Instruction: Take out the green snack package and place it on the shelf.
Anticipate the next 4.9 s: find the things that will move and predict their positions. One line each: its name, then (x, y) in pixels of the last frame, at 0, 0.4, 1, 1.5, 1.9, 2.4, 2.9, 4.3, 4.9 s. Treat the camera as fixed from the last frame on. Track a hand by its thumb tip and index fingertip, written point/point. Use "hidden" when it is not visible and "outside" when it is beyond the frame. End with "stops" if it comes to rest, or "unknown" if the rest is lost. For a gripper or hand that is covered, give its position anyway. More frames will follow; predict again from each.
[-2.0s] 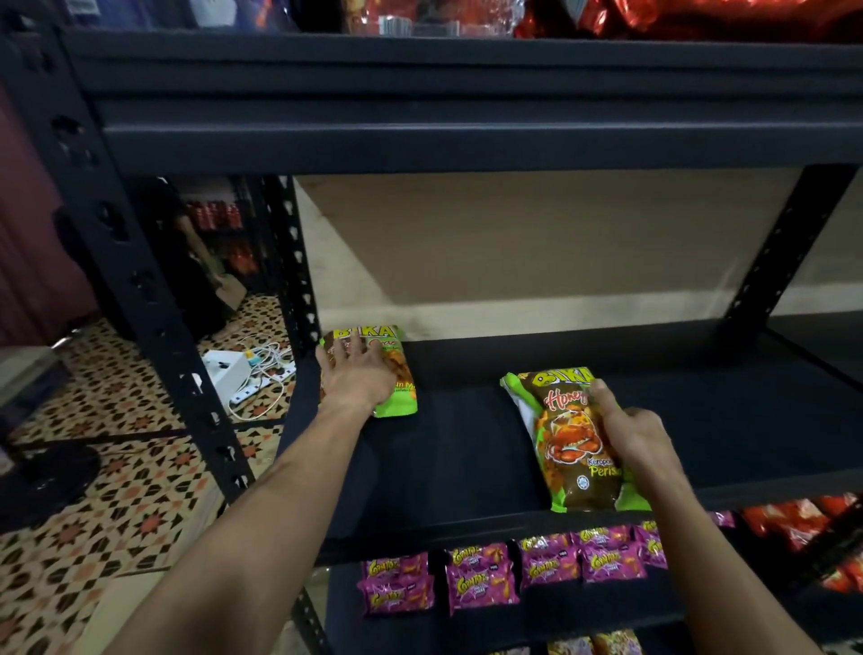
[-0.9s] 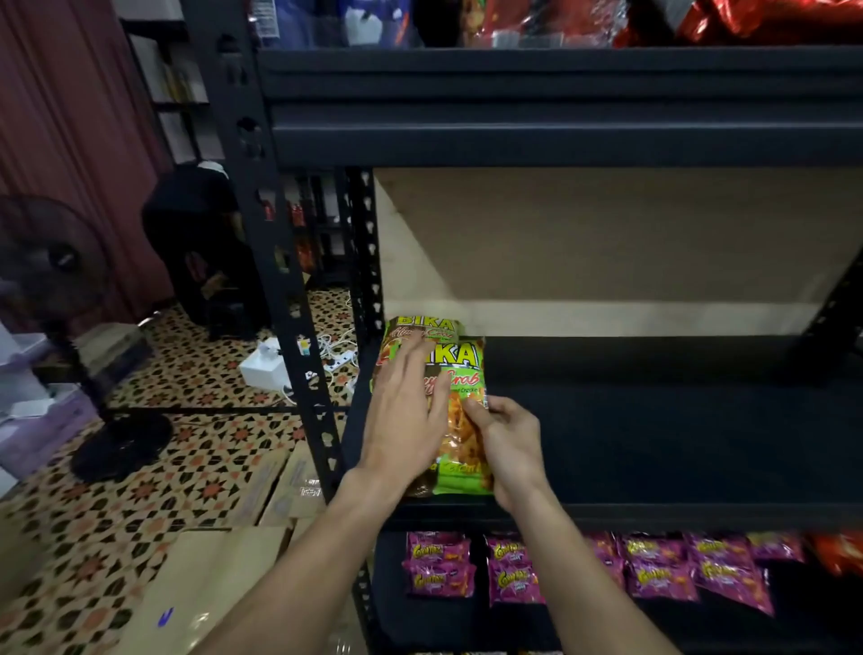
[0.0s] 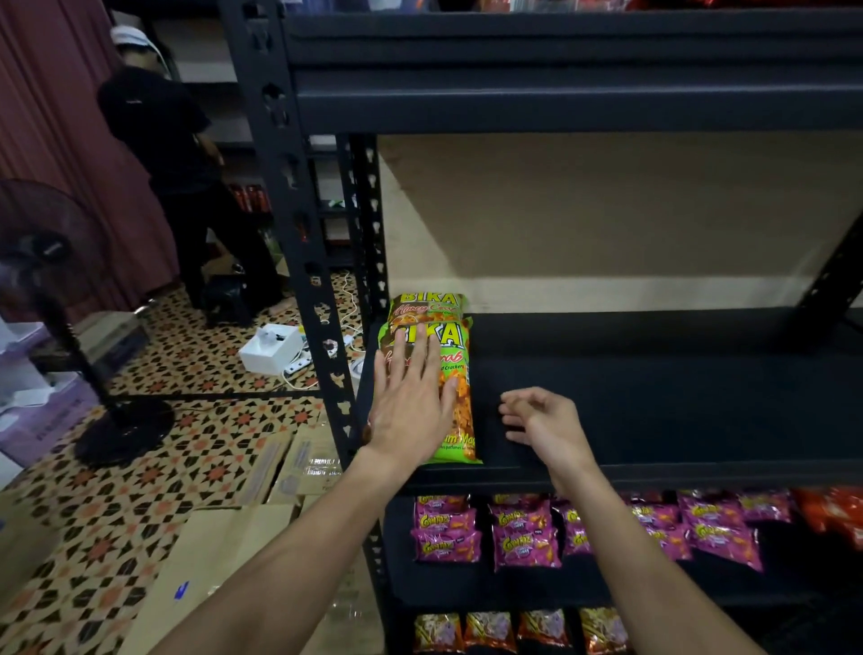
green BIKA snack bag: hidden hidden outside outside outside outside outside (573, 387) (539, 357)
green BIKA snack bag: hidden hidden outside outside outside outside outside (789, 494) (738, 427)
left hand: (454, 372)/(431, 329) (484, 392)/(479, 367) outside outside outside outside outside (639, 391)/(597, 356) (566, 376)/(544, 329)
right hand: (513, 401)/(502, 400) (584, 431)/(572, 429) outside outside outside outside outside (784, 389)/(812, 387) (734, 346)/(762, 343)

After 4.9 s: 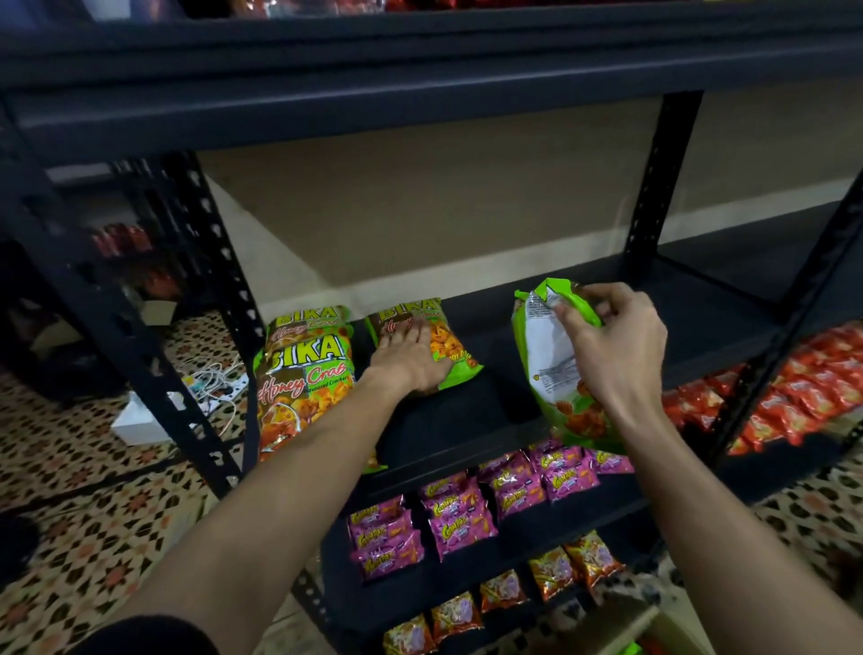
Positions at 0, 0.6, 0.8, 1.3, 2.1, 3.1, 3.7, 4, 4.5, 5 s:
green BIKA snack bag: (421, 346) (405, 330) (406, 330) (395, 312) stops
green BIKA snack bag: (562, 365) (536, 345) (523, 321) (523, 362) (506, 387) (440, 385) (431, 390) (427, 382) stops
left hand: (449, 357)/(422, 318) (435, 334)/(409, 309) (438, 331)/(412, 305) (419, 325)/(413, 316) (445, 337)/(443, 340) (339, 369)/(318, 343) (350, 381)/(312, 343) (356, 377)/(316, 341) (365, 384)/(342, 357) outside
right hand: (559, 296)/(580, 288) (530, 287)/(548, 278) (518, 270)/(537, 256) (441, 362)/(459, 329) (513, 384)/(529, 379) (429, 366)/(471, 337) (395, 388)/(400, 338) (395, 384)/(401, 337) (427, 379)/(424, 346) outside/(681, 651)

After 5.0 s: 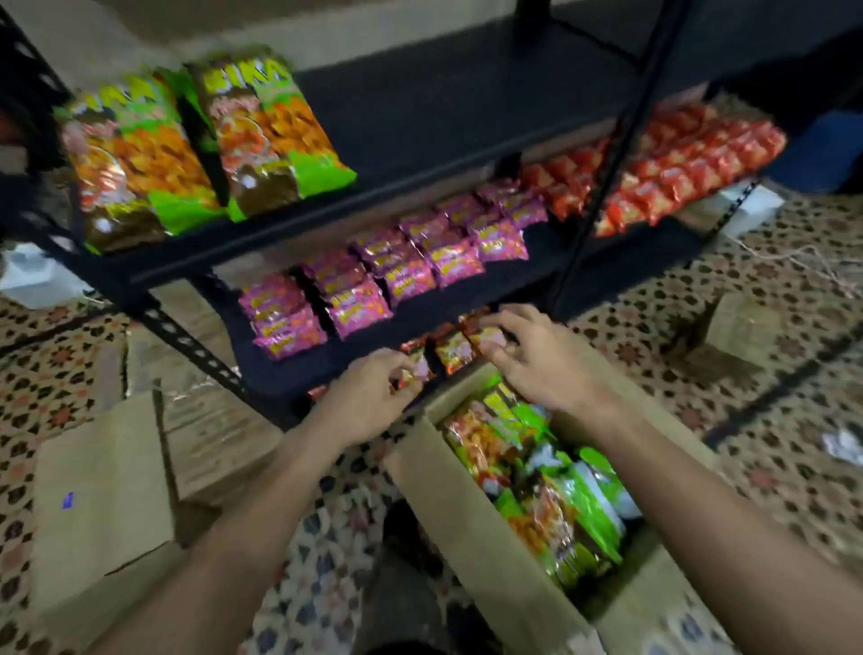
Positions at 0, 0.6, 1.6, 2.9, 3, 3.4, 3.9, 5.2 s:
green BIKA snack bag: (485, 435) (485, 435) (509, 430) (779, 337) (785, 303) (760, 177) (712, 71) (488, 30)
green BIKA snack bag: (550, 529) (550, 529) (601, 477) outside outside outside (764, 8) (506, 49)
left hand: (419, 383)/(419, 372) (495, 470)/(488, 463) (513, 461)/(479, 413) (827, 374)/(726, 339) (838, 340)/(716, 312) (783, 198)/(689, 200) (695, 95)/(638, 133) (461, 38)/(416, 73)
right hand: (484, 346)/(481, 328) (596, 521)/(608, 507) (613, 469)/(613, 471) outside outside outside outside (524, 36)/(517, 26)

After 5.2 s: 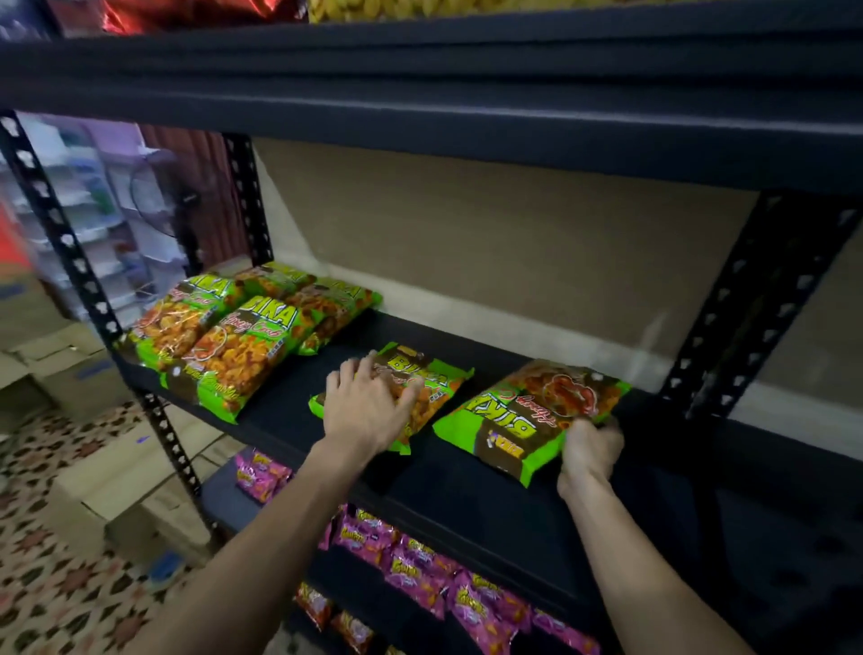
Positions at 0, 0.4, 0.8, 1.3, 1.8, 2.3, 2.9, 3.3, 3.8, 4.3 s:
green BIKA snack bag: (402, 392) (395, 382) (394, 357) (394, 348) (406, 337) stops
green BIKA snack bag: (534, 413) (542, 404) (530, 400) (536, 389) (502, 357) (378, 325) (348, 386) (361, 401) (352, 399) (353, 393)
left hand: (420, 377)/(388, 374) (424, 393)/(412, 364) (423, 377)/(413, 344) (419, 336)/(399, 304) (437, 349)/(428, 373) (337, 290)/(333, 280) (357, 310)/(375, 304) (368, 344)/(398, 330) (361, 375)/(349, 359) (372, 394)/(349, 345)
right hand: (572, 416)/(574, 400) (574, 403)/(575, 393) (564, 397)/(563, 390) (564, 397)/(571, 371) (526, 388)/(526, 361) (513, 383)/(492, 395) (511, 426)/(496, 429) (508, 429)/(493, 431) (435, 392)/(434, 405) (400, 376)/(394, 386)

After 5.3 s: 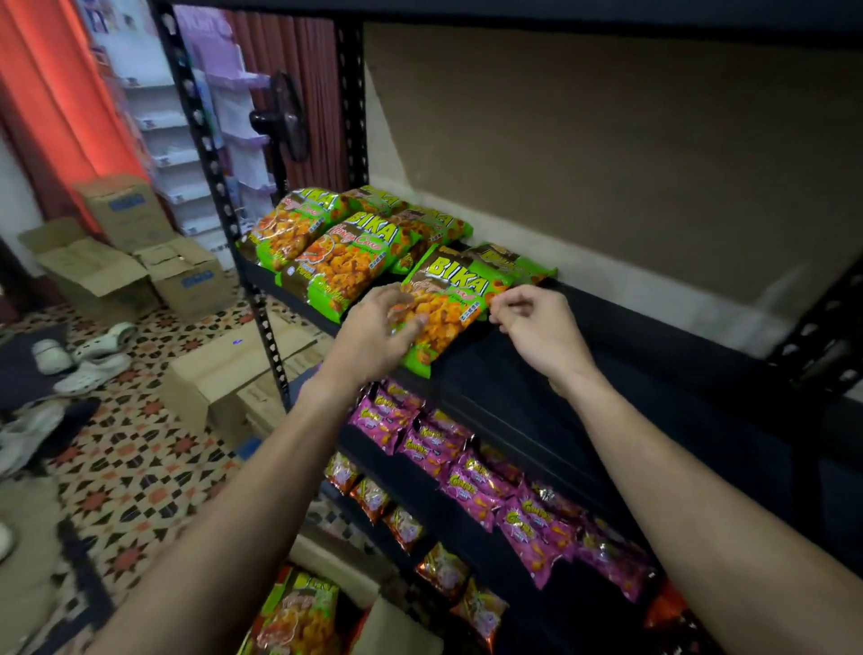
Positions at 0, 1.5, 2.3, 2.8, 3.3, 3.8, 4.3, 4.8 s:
green BIKA snack bag: (297, 616) (264, 628) outside outside (857, 608) (668, 396) (647, 365) (609, 332)
green BIKA snack bag: hidden outside outside outside (476, 552) (533, 328) (508, 296) (484, 260)
left hand: (425, 318)/(414, 304) outside outside outside (440, 507)/(448, 527) (493, 277)/(511, 306) (477, 260)/(501, 277) (454, 227)/(477, 242)
right hand: (493, 310)/(488, 312) outside/(254, 650) outside/(284, 636) (388, 648)/(369, 613) (761, 467)/(734, 418) (640, 398)/(641, 357) (649, 347)/(657, 321) (590, 329)/(612, 306)

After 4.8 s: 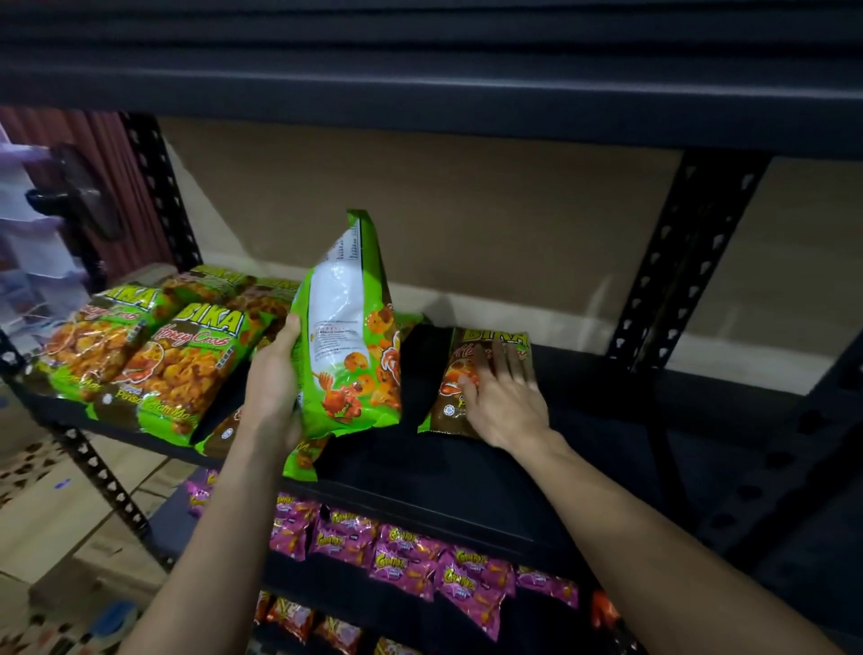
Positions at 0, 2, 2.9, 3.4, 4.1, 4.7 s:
green BIKA snack bag: (480, 381) (487, 330) stops
green BIKA snack bag: (344, 338) (465, 407) (469, 419) (470, 425) (476, 429) (487, 476)
left hand: (301, 313)/(331, 320) (375, 364)/(437, 392) (483, 388)/(460, 348) (498, 410)/(476, 355) (503, 413)/(475, 356) (406, 612)/(397, 585)
right hand: (466, 373)/(479, 345) (507, 338)/(515, 335) (510, 365)/(520, 368) (520, 361)/(514, 381) (549, 371)/(545, 377) (516, 562)/(515, 555)

